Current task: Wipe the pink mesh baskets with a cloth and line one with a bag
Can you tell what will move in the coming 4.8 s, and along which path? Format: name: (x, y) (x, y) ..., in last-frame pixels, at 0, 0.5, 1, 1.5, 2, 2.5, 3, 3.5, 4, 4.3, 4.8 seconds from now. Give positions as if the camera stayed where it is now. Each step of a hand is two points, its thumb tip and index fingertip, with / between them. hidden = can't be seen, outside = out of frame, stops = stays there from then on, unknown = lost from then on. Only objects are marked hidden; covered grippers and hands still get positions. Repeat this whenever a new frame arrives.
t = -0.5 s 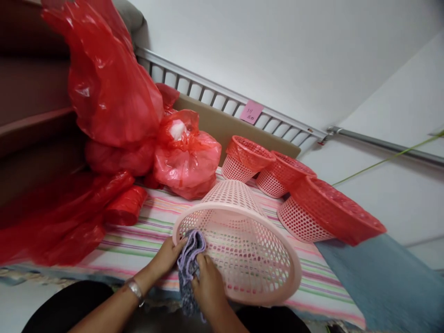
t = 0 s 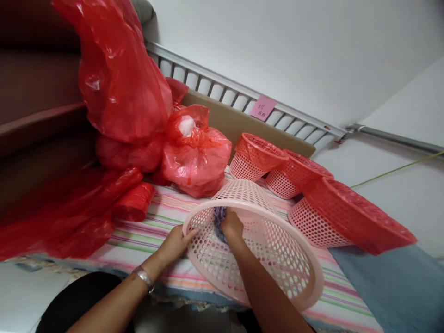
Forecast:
grey-purple cloth: (219, 221) (221, 220) (196, 264) (226, 220) (220, 226) (207, 243) (225, 219) (206, 258) (222, 227) (225, 224) (221, 230)
left hand: (200, 229)/(200, 235) (198, 228)/(200, 231) (196, 227)/(197, 233) (198, 228)/(199, 227) (201, 239)/(198, 258) (200, 232)/(197, 247) (201, 235)/(198, 245) (204, 241)/(203, 256) (202, 233)/(200, 242) (200, 234)/(199, 242) (201, 243)/(199, 261)
right hand: (226, 218)/(227, 211) (228, 217)/(227, 213) (210, 272)/(200, 253) (232, 214)/(232, 210) (229, 225)/(227, 220) (218, 244)/(216, 230) (234, 214)/(233, 211) (216, 269)/(211, 255) (228, 221)/(228, 217) (234, 216)/(232, 215) (230, 227)/(228, 222)

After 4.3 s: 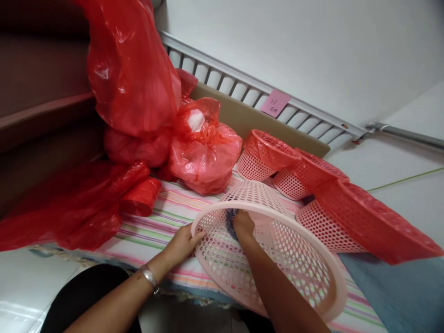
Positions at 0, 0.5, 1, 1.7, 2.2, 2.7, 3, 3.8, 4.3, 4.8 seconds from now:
pink mesh basket: (265, 247) (264, 250) (262, 253) (260, 253) (262, 253) (262, 255) (263, 257) (261, 250) (263, 253) (262, 240)
grey-purple cloth: (231, 222) (227, 229) (208, 278) (227, 244) (227, 245) (226, 248) (227, 245) (222, 237) (226, 235) (232, 217)
left hand: (207, 232)/(205, 240) (208, 241)/(204, 258) (207, 237)/(206, 248) (205, 229)/(201, 239) (204, 230)/(201, 240) stops
right hand: (240, 215)/(238, 213) (237, 226)/(234, 220) (224, 281)/(214, 262) (224, 255)/(220, 241) (214, 258)/(222, 238) (219, 262)/(224, 246) (221, 281)/(219, 252) (224, 241)/(221, 233) (226, 232)/(231, 227) (233, 207)/(237, 208)

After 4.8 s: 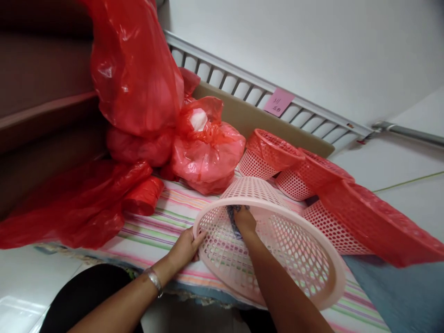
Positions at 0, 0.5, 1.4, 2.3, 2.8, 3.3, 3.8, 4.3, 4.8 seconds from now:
pink mesh basket: (266, 241) (264, 245) (265, 242) (269, 242) (259, 245) (255, 242) (259, 240) (261, 245) (267, 243)
grey-purple cloth: (234, 217) (217, 262) (228, 223) (234, 221) (210, 257) (221, 238) (231, 214) (211, 259) (234, 222)
left hand: (207, 231)/(204, 243) (207, 231)/(204, 242) (208, 229)/(204, 241) (209, 233)/(206, 241) (205, 224)/(205, 230) (203, 226)/(200, 231) (204, 232)/(202, 239) (205, 228)/(206, 232) (205, 226)/(207, 222)
right hand: (235, 208)/(239, 208) (218, 259)/(222, 247) (227, 220)/(232, 218) (238, 209)/(244, 211) (212, 252)/(218, 240) (221, 232)/(227, 224) (234, 207)/(237, 207) (213, 257)/(218, 243) (236, 212)/(239, 212)

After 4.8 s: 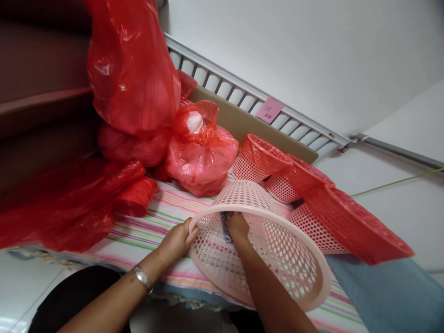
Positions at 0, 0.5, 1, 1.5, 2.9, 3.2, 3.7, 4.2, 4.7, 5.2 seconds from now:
pink mesh basket: (257, 244) (255, 247) (260, 250) (262, 248) (264, 251) (264, 255) (247, 230) (252, 232) (250, 232) (257, 235)
grey-purple cloth: (226, 224) (222, 232) (222, 245) (228, 229) (228, 231) (218, 251) (209, 223) (221, 216) (209, 258) (221, 222)
left hand: (198, 228)/(200, 224) (204, 243)/(199, 260) (206, 243)/(202, 254) (205, 241)/(203, 247) (209, 255)/(206, 265) (207, 246)/(203, 253) (193, 224)/(194, 225) (200, 232)/(199, 242) (203, 234)/(200, 245) (203, 235)/(203, 241)
right hand: (228, 214)/(231, 215) (222, 228)/(226, 223) (226, 242)/(229, 233) (233, 217)/(233, 217) (232, 219)/(233, 218) (218, 249)/(224, 239) (212, 223)/(216, 214) (224, 208)/(227, 205) (210, 259)/(213, 244) (226, 210)/(227, 208)

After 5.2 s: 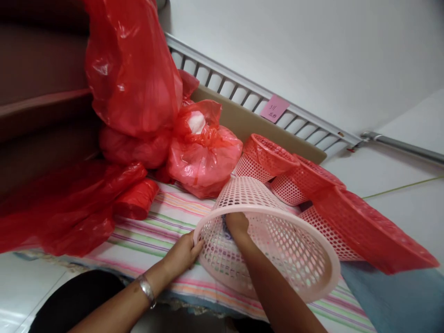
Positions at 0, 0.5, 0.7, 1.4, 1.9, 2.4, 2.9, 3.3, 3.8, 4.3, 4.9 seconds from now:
pink mesh basket: (263, 240) (261, 241) (258, 241) (265, 245) (258, 243) (262, 247) (260, 242) (259, 245) (264, 248) (261, 245) (260, 249)
grey-purple cloth: (225, 225) (226, 225) (220, 242) (227, 226) (222, 230) (222, 248) (226, 225) (221, 239) (224, 243) (226, 223) (210, 278)
left hand: (206, 239)/(206, 245) (211, 249)/(207, 262) (211, 249)/(208, 261) (205, 238)/(205, 246) (203, 238)/(200, 249) (205, 240)/(207, 243) (203, 239)/(203, 239) (209, 248)/(207, 266) (210, 247)/(208, 260) (204, 242)/(203, 251) (207, 247)/(205, 259)
right hand: (230, 212)/(231, 210) (229, 220)/(231, 216) (223, 245)/(225, 233) (232, 212)/(231, 211) (224, 231)/(226, 222) (225, 249)/(228, 237) (232, 212)/(230, 213) (225, 241)/(225, 229) (228, 245)/(229, 233) (232, 213)/(232, 214) (214, 284)/(215, 262)

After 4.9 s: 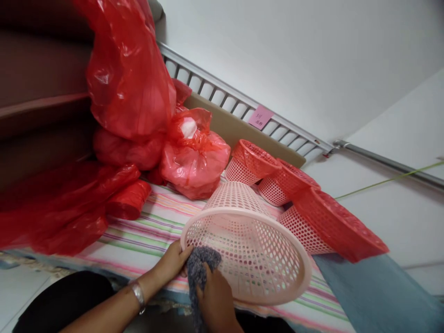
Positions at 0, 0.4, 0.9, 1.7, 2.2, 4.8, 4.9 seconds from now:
grey-purple cloth: (199, 274) (218, 233) (214, 230) (218, 234) (214, 233) (219, 256) (219, 257)
left hand: (196, 244)/(195, 256) (193, 238)/(196, 241) (194, 245)/(190, 264) (196, 238)/(198, 247) (195, 236)/(195, 247) unknown
right hand: (203, 279)/(204, 259) (220, 216)/(220, 217) (218, 221)/(219, 219) (221, 220)/(222, 219) (216, 229)/(218, 223) (223, 256)/(222, 246) (225, 256)/(223, 247)

